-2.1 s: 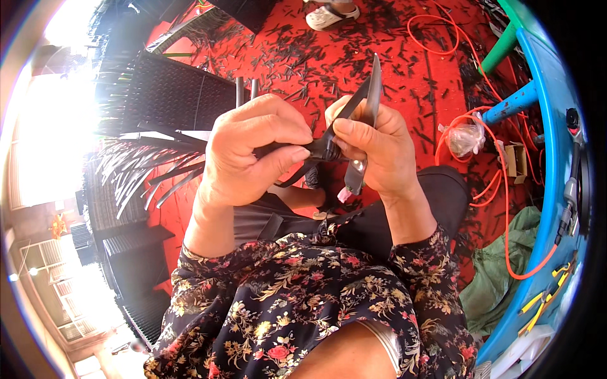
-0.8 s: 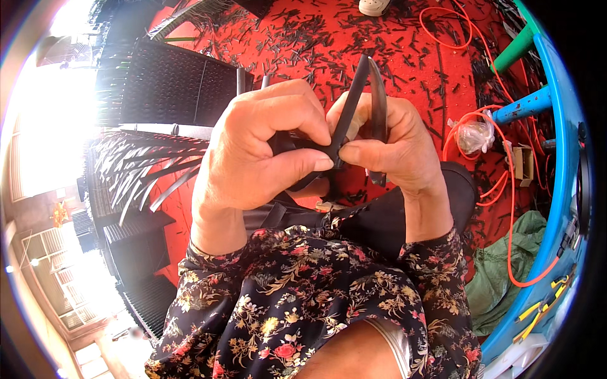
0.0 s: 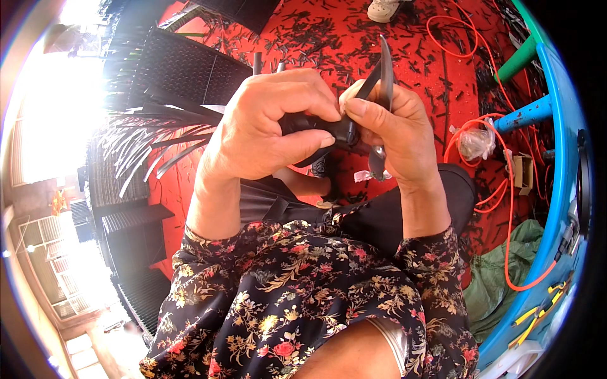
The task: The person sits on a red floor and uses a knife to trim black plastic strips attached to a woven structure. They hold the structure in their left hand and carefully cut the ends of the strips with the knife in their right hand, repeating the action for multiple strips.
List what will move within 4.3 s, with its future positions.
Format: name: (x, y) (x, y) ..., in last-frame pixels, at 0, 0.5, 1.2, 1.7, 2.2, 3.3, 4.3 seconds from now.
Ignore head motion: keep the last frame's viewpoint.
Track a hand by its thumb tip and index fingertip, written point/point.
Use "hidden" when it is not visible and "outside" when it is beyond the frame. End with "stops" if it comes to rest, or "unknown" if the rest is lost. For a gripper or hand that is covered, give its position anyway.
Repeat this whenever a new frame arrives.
metal knife with ribbon: (384, 102) (379, 97) (390, 104) (395, 104) (404, 139) (388, 167) (394, 196)
black woven rattan structure: (289, 142) (294, 136) (309, 140) (292, 131) (289, 129) (278, 130) (267, 120)
left hand: (326, 144)/(331, 118) (329, 147)/(331, 120) (341, 138)/(356, 112) (357, 124)/(357, 103) (344, 117)/(352, 94) (346, 114)/(358, 61) (357, 90)/(362, 84)
right hand: (349, 99)/(352, 112) (345, 100)/(356, 121) (364, 94)/(369, 107) (370, 85)/(376, 96) (400, 106)/(392, 112) (379, 144)/(378, 147) (394, 172)/(382, 164)

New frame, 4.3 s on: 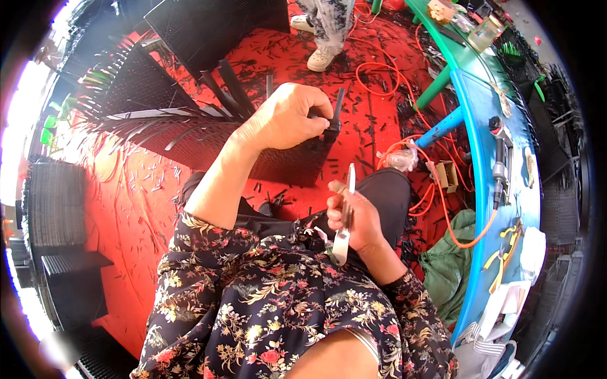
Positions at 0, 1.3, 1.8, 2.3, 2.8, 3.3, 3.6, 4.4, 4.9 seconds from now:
metal knife with ribbon: (346, 212) (340, 207) (341, 205) (341, 206) (362, 148) (364, 109) (362, 105) (370, 97) (369, 100)
black woven rattan structure: (242, 147) (251, 148) (249, 150) (257, 137) (264, 126) (272, 113) (272, 114) (271, 115) (271, 119)
right hand: (344, 192)/(332, 187) (335, 207)/(328, 200) (335, 204)/(329, 198) (335, 204)/(329, 198) (349, 144)/(350, 138) (346, 99)/(351, 93) (342, 95)/(347, 91) (352, 87)/(352, 83) (353, 89)/(351, 89)

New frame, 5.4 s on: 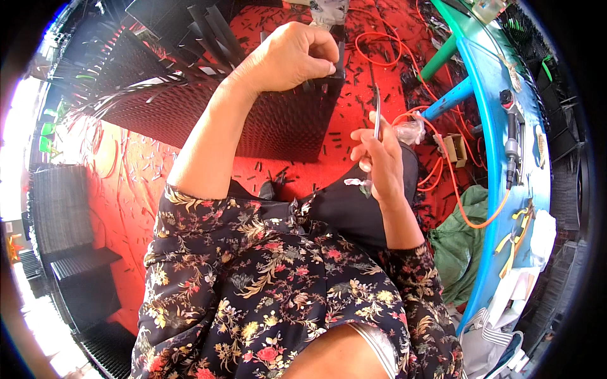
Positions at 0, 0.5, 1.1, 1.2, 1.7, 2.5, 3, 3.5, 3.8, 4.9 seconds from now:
metal knife with ribbon: (376, 135) (383, 123) (368, 67) (368, 66) (359, 75) (364, 69) (367, 77) (376, 71) (387, 82) (366, 116)
black woven rattan structure: (249, 116) (244, 124) (245, 122) (246, 123) (241, 125) (233, 124) stops
left hand: (328, 67)/(330, 64) (325, 75)/(327, 73) (324, 79)/(328, 74) (325, 80)/(329, 75) (328, 78)/(333, 71) (333, 77)/(337, 68) (334, 72)/(335, 66) (336, 72)/(337, 66) (340, 74)/(338, 66) (335, 73)/(333, 68)
right hand: (366, 131)/(368, 116) (369, 119)/(367, 109) (345, 53)/(351, 45) (343, 56)/(348, 47) (338, 61)/(340, 56) (339, 60)/(345, 56) (340, 81)/(357, 60) (338, 87)/(359, 63) (348, 87)/(363, 68) (343, 107)/(345, 108)

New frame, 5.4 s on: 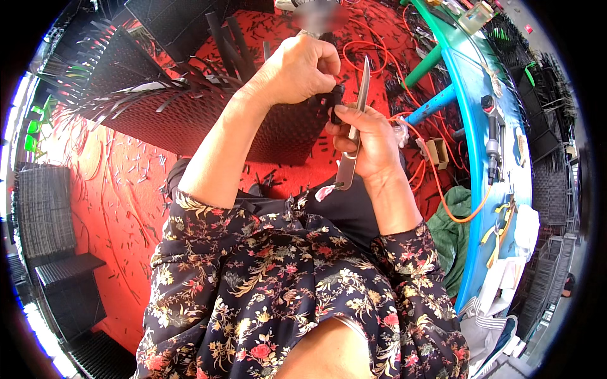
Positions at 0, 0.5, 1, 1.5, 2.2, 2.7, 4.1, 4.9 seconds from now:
metal knife with ribbon: (358, 118) (359, 111) (384, 102) (374, 115) (376, 125) (367, 102) (396, 117) (372, 117)
black woven rattan structure: (232, 121) (233, 121) (230, 123) (234, 124) (233, 127) (231, 125) (231, 134) (225, 131)
left hand: (329, 80)/(327, 74) (329, 82)/(326, 77) (327, 85)/(327, 82) (320, 87)/(326, 83) (329, 87)/(332, 84) (330, 86)/(331, 84) (333, 98)/(337, 93) (323, 97)/(329, 96)
right hand: (339, 106)/(339, 109) (333, 102)/(340, 115) (376, 101)/(365, 97) (379, 126)/(372, 103) (373, 128)/(368, 107) (391, 119)/(367, 96) (394, 115)/(366, 109) (376, 124)/(358, 108)

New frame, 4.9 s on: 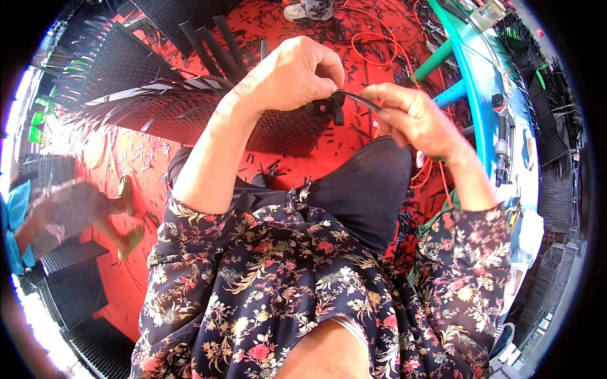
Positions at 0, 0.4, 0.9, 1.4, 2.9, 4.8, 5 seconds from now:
metal knife with ribbon: (381, 111) (366, 111) (365, 118) (364, 122) (367, 127) (365, 96) (360, 92)
black woven rattan structure: (228, 119) (233, 119) (233, 121) (233, 121) (232, 125) (254, 140) (251, 142)
left hand: (330, 87)/(336, 86) (330, 86)/(334, 86) (334, 86)/(336, 86) (332, 87)/(335, 87) (334, 90)/(334, 88) (323, 119)/(324, 107) (321, 124)/(326, 114)
right hand: (385, 118)/(366, 101) (340, 104)/(344, 114) (341, 109)/(342, 116) (334, 113)/(344, 120) (332, 118)/(350, 131) (343, 75)/(347, 84) (337, 70)/(341, 79)

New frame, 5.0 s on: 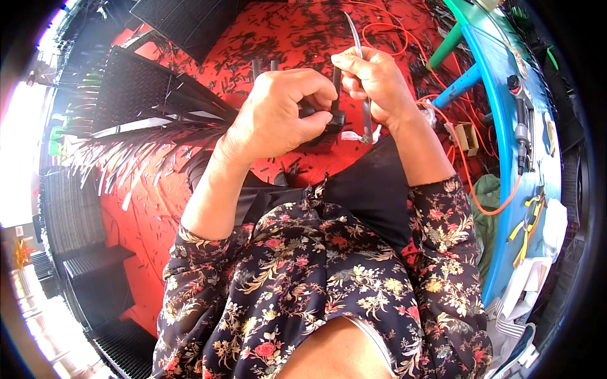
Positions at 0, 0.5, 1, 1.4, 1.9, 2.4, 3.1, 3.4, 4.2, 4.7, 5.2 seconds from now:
metal knife with ribbon: (363, 76) (384, 138) (383, 120) (364, 96) (362, 75) (381, 96) (357, 98) (353, 108) (316, 152) (349, 155) (364, 119)
black woven rattan structure: (251, 137) (250, 133) (248, 138) (255, 144) (252, 130) (251, 123) (249, 114) (248, 110) (235, 84) (235, 88) (246, 111)
left hand: (323, 112)/(327, 101) (322, 100)/(330, 92) (321, 106)/(327, 98) (322, 111)/(328, 104) (319, 87)/(319, 78) (321, 77)/(319, 70) (317, 60)/(315, 52) (315, 48)/(313, 40) outside/(287, 2) outside (352, 5)/(317, 6)
right hand: (336, 56)/(342, 64) (365, 110)/(360, 119) (368, 136)/(367, 115) (346, 114)/(342, 98) (342, 88)/(331, 67) (350, 83)/(350, 76) (320, 89)/(334, 83) (328, 88)/(335, 81) (303, 159)/(308, 144) (339, 146)/(338, 136) (354, 112)/(352, 106)

